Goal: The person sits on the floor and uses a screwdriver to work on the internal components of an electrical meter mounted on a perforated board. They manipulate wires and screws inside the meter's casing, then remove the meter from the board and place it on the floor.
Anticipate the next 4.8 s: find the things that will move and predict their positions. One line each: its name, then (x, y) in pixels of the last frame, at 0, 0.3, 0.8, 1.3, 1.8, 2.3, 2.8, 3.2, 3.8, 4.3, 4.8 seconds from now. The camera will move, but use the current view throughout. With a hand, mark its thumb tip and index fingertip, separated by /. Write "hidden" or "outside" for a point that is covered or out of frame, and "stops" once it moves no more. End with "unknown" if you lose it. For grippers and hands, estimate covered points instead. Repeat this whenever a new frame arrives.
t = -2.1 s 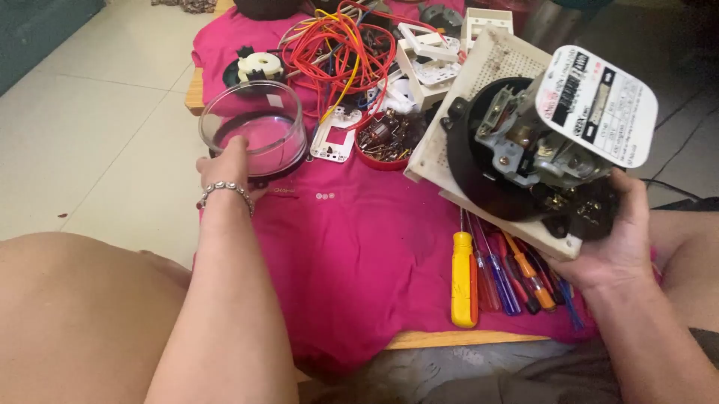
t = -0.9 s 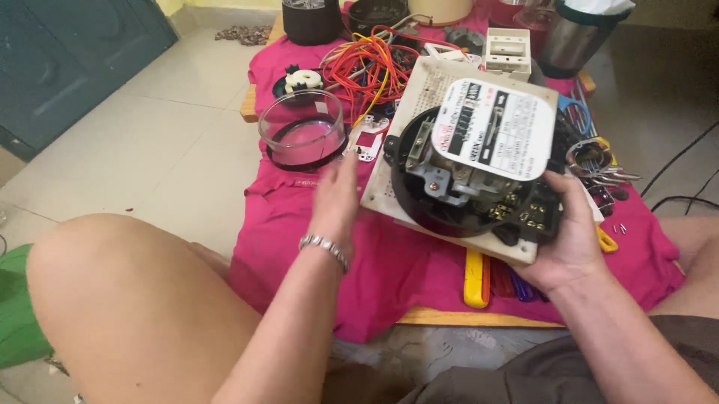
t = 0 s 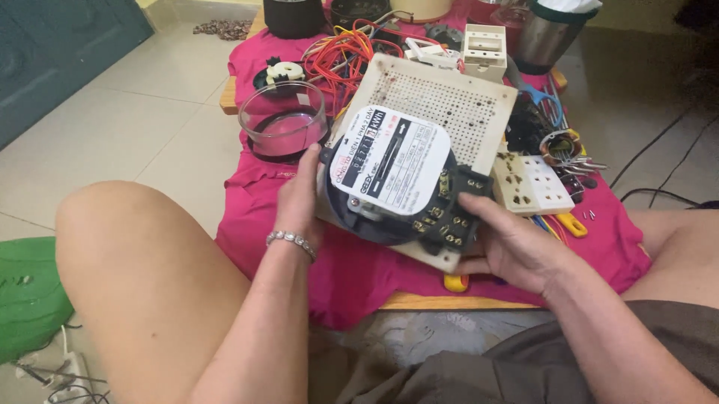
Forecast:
electric meter on perforated board: (413, 160) (414, 160) (390, 129) (339, 135) (351, 137) (359, 136) (287, 116) (266, 118) (272, 124) (275, 125) (279, 131)
yellow-handled screwdriver: (456, 282) (456, 282) (456, 282) (456, 282) (456, 282) (456, 282) (456, 225) (477, 234) (415, 209) (414, 197) (412, 196)
left hand: (323, 138)/(321, 166) (315, 131)/(311, 144) (307, 135)/(350, 146) (264, 156)/(291, 145) (284, 145)/(311, 151) (300, 150)/(310, 159) (218, 145)/(247, 125) (204, 161)/(227, 141) (216, 140)/(233, 153) (227, 141)/(241, 159) (230, 149)/(238, 162)
right hand: (466, 186)/(439, 208) (462, 201)/(439, 216) (407, 183)/(404, 185) (442, 220)/(447, 216) (435, 243)/(472, 250) (446, 237)/(479, 244) (444, 245)/(481, 239) (478, 248)/(498, 250) (422, 232)/(435, 217) (422, 214)/(423, 195) (418, 217)/(424, 197)

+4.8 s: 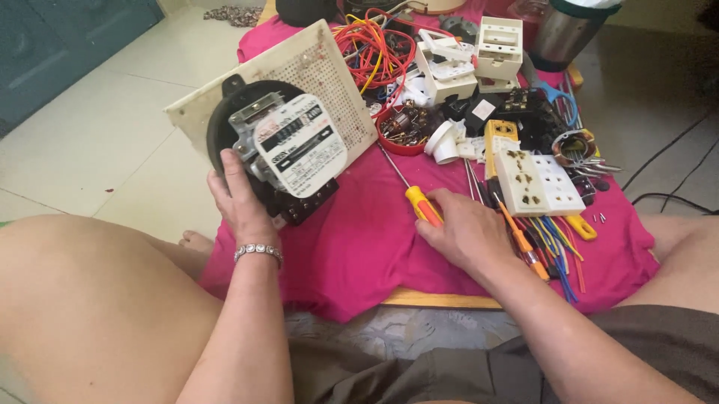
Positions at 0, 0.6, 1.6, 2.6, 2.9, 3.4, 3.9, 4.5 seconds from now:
red-handled thin screwdriver: (472, 191) (472, 191) (497, 229) (370, 252) (362, 249) (361, 251) (362, 257) (357, 256)
right hand: (423, 222)/(430, 201) (504, 225)/(506, 226) (497, 238)/(513, 246) (377, 265)/(364, 245) (368, 261)/(358, 242) (369, 262)/(360, 246) (375, 249)/(363, 263) (357, 264)/(345, 252)

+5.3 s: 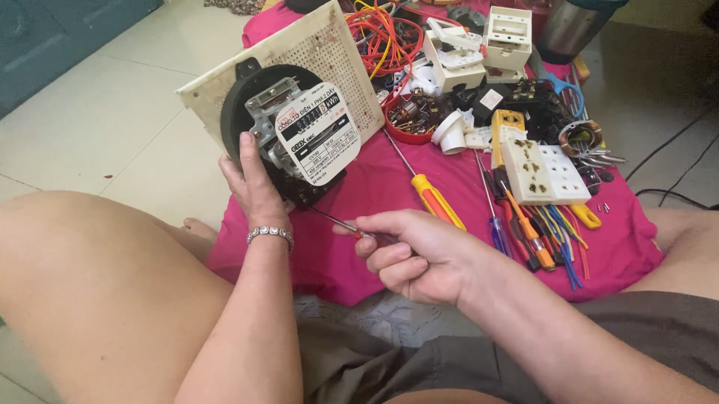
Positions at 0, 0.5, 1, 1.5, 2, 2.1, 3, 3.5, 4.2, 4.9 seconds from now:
red-handled thin screwdriver: (366, 235) (337, 226) (367, 239) (362, 239) (369, 229) (364, 227) (373, 230) (375, 229) (376, 234) (369, 236)
right hand: (359, 220)/(368, 230) (349, 241)/(336, 239) (366, 251)/(351, 232) (370, 247)/(363, 235) (374, 244)/(367, 224) (381, 246)/(360, 228) (377, 248)/(362, 228) (376, 248)/(362, 222) (377, 252)/(365, 228) (379, 240)/(370, 239)

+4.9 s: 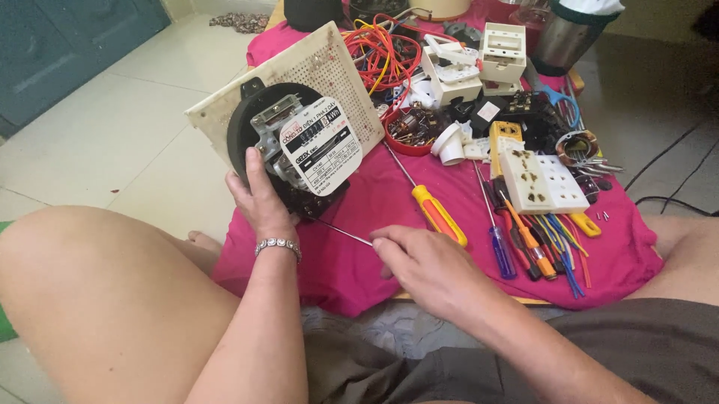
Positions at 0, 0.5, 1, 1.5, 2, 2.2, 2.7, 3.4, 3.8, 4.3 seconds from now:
red-handled thin screwdriver: (372, 245) (376, 238) (382, 233) (374, 239) stops
right hand: (381, 248)/(372, 248) (380, 252)/(368, 232) (386, 255)/(373, 224) (382, 244)/(376, 234) (388, 244)/(375, 239) (385, 257)/(374, 229) (383, 240)/(377, 239) (384, 245)/(383, 235) (386, 248)/(378, 241) (390, 241)/(384, 236)

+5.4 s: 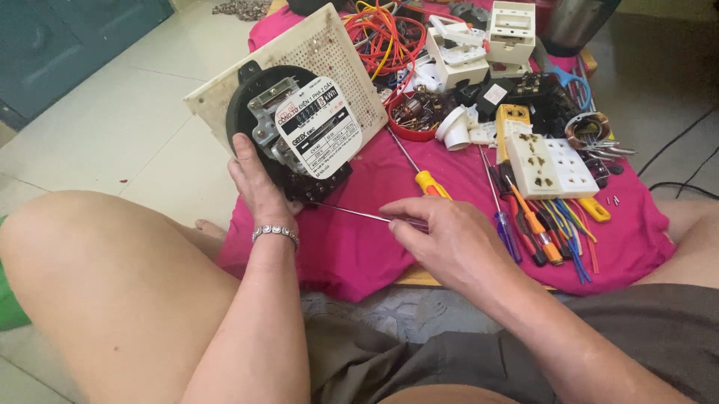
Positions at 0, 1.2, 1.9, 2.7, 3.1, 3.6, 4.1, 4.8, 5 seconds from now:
red-handled thin screwdriver: (391, 221) (397, 243) (411, 248) (411, 248) (411, 248) (413, 240) (413, 196) (404, 193) (406, 196)
left hand: (240, 127)/(250, 141) (238, 123)/(254, 138) (244, 131)/(254, 144) (239, 123)/(248, 138) (238, 122)/(252, 142) (223, 118)/(229, 132) (230, 117)/(218, 128) stops
right hand: (400, 232)/(386, 217) (402, 252)/(407, 243) (326, 231)/(333, 226) (444, 151)/(444, 148) (427, 221)/(428, 214) (421, 248)/(421, 241) (427, 201)/(409, 190) (414, 198)/(399, 189) (408, 195)/(394, 187)

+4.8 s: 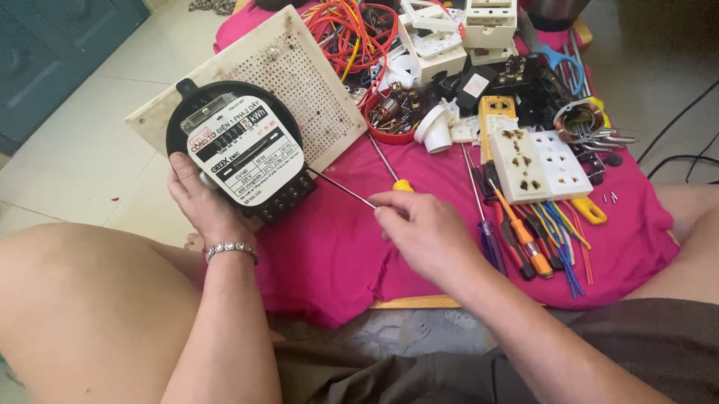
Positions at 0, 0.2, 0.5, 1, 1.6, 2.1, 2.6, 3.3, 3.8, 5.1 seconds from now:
red-handled thin screwdriver: (377, 209) (379, 212) (358, 203) (356, 205) (374, 221) (365, 207) (359, 193) (375, 212) (371, 206) (390, 212)
left hand: (181, 147)/(180, 149) (181, 149)/(179, 151) (179, 145)/(177, 153) (183, 143)/(178, 159) (184, 149)/(175, 160) (185, 150)/(178, 158) (184, 162)/(187, 157) (183, 166)/(187, 161) (184, 145)/(179, 155) (184, 144)/(178, 155)
right hand: (382, 218)/(369, 207) (375, 216)/(362, 206) (362, 221)/(358, 210) (359, 213)/(355, 197) (363, 208)/(354, 212) (361, 220)/(355, 207) (386, 218)/(368, 197) (368, 221)/(376, 200) (381, 221)/(368, 209) (389, 226)/(372, 207)

